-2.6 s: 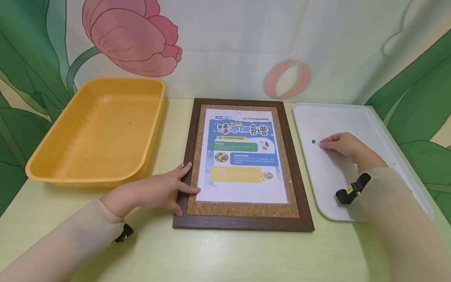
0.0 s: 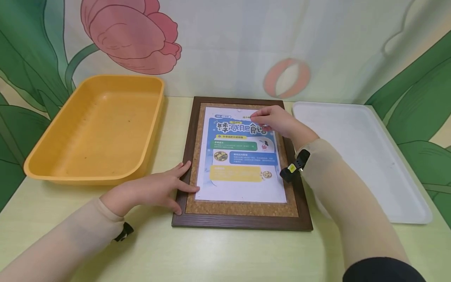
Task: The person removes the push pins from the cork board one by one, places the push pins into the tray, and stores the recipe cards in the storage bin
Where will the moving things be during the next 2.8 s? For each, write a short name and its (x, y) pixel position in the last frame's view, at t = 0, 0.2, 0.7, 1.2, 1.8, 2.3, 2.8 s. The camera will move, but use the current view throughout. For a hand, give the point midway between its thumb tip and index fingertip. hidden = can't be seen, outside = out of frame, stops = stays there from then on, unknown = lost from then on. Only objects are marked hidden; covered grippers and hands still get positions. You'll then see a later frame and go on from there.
right hand: (249, 122) (246, 119) (241, 120) (241, 120) (238, 115) stops

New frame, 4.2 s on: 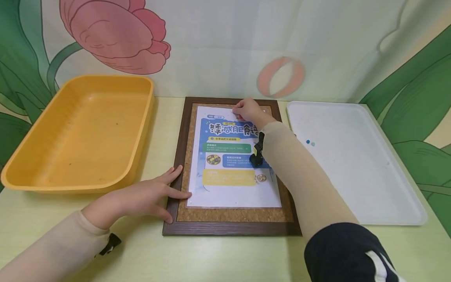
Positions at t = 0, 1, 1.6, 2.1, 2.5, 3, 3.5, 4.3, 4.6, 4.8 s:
white push pin: (233, 110) (232, 111) (235, 113) (235, 115) (237, 118) (237, 120) (238, 124) (245, 129) (249, 130) (250, 131)
right hand: (233, 114) (233, 116) (234, 118) (235, 119) (237, 121) (238, 123) (238, 127) (246, 130) (249, 133) (249, 133)

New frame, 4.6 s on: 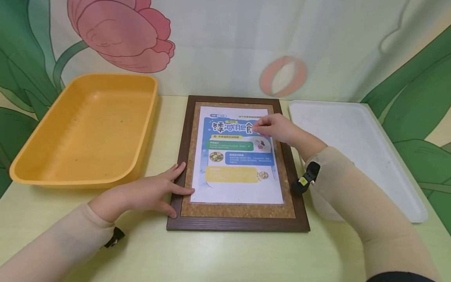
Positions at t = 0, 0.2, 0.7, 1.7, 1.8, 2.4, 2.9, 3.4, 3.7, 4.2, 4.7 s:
white push pin: (252, 128) (252, 129) (258, 131) (267, 133) (269, 134) (274, 138) (280, 140) (287, 141) (292, 139) (301, 139) (307, 140)
right hand: (251, 131) (252, 131) (257, 132) (266, 134) (267, 135) (273, 138) (277, 139) (283, 141) (287, 140) (296, 139) (301, 140)

